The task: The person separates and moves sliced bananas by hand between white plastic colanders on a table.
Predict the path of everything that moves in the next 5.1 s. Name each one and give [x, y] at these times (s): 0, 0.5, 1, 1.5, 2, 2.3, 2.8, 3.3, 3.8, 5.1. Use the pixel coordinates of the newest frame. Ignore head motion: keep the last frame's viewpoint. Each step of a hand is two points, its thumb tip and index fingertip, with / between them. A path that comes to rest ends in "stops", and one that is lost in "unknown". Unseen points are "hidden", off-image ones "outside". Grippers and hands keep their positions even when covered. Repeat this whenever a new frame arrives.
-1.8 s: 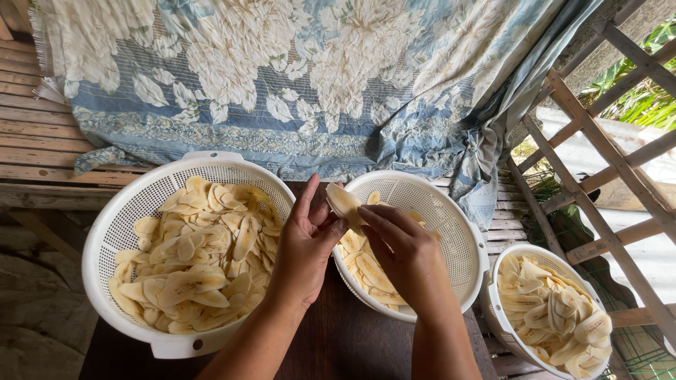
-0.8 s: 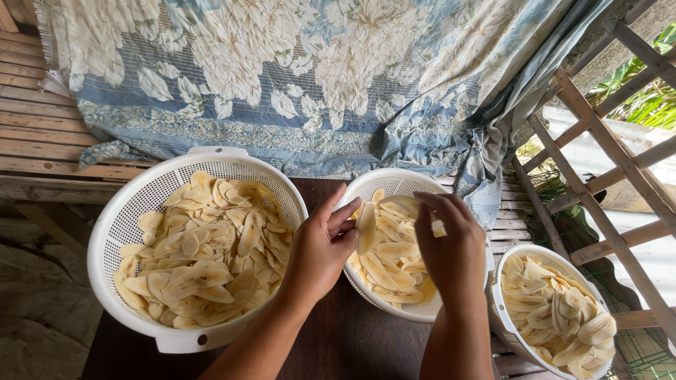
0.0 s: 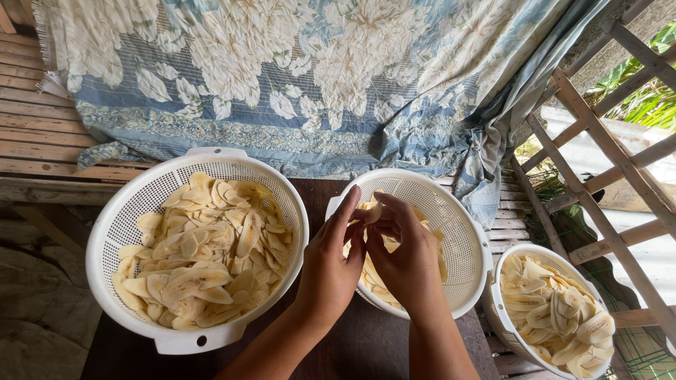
handful of banana slices: hidden hidden hidden hidden hidden [273, 235] [274, 221] [273, 196] [331, 224] [336, 230]
single banana slice: hidden hidden [382, 215] [397, 215] [413, 214] [430, 222] [372, 243] hidden hidden hidden
left hand: [362, 235]/[356, 190] [360, 232]/[351, 184] [345, 222]/[329, 176] [348, 227]/[338, 176] [290, 233]/[307, 214] [255, 246]/[280, 244] [270, 227]/[273, 214] [266, 190]/[279, 175] [323, 221]/[336, 202] [336, 229]/[331, 211]
right hand: [368, 230]/[377, 195] [366, 231]/[378, 192] [388, 223]/[394, 193] [407, 215]/[408, 204] [421, 214]/[424, 189] [447, 203]/[470, 174] [432, 207]/[444, 184] [350, 235]/[349, 205] [385, 220]/[381, 212] [372, 226]/[376, 213]

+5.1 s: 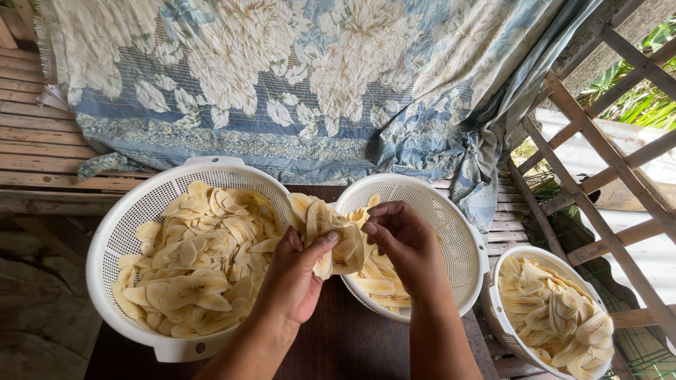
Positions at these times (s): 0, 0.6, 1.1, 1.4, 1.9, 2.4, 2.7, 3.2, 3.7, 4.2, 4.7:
handful of banana slices: [331, 235] [318, 228] [321, 229] [325, 231] [309, 224] [311, 227] [312, 230] [308, 227] [321, 233] [339, 245] [343, 254]
left hand: [331, 234]/[326, 216] [337, 239]/[326, 213] [338, 239]/[333, 215] [343, 240]/[337, 221] [320, 228]/[313, 218] [321, 228]/[313, 214] [325, 231]/[317, 215] [316, 227]/[310, 213] [324, 233]/[332, 216] [329, 236]/[352, 218] [336, 243]/[357, 234]
right hand: [366, 231]/[369, 217] [351, 252]/[345, 234] [350, 252]/[348, 237] [357, 246]/[352, 220] [395, 229]/[388, 209] [366, 246]/[369, 227] [344, 256]/[352, 233] [355, 278]/[356, 266] [391, 233]/[391, 224] [407, 217]/[400, 195] [400, 222]/[392, 206]

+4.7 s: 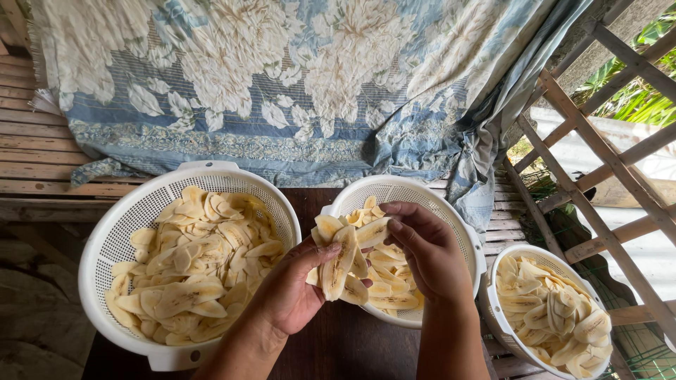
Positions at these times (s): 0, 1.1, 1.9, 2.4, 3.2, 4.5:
handful of banana slices: [339, 256] [340, 260] [316, 233] [321, 228] [310, 221] [301, 216]
left hand: [331, 246]/[353, 236] [333, 244]/[351, 238] [308, 240]/[316, 212] [322, 248]/[325, 216] [311, 243]/[308, 202] [316, 242]/[304, 197]
right hand: [395, 224]/[388, 208] [356, 249]/[367, 237] [418, 222]/[420, 205] [336, 267]/[339, 247] [331, 276]/[340, 256] [397, 224]/[395, 210]

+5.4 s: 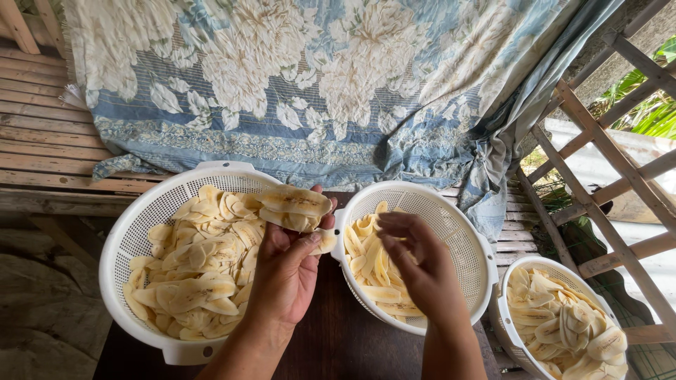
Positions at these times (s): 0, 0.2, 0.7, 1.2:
handful of banana slices: [296, 211] [305, 214] [312, 212] [296, 210]
long banana slice: [322, 242] [342, 250] stops
left hand: [315, 237]/[301, 192] [322, 241]/[317, 196] [329, 240]/[321, 193] [315, 238]/[303, 190]
right hand: [384, 241]/[381, 220] [365, 248]/[358, 222] [369, 258]/[362, 236] [369, 256]/[365, 235]

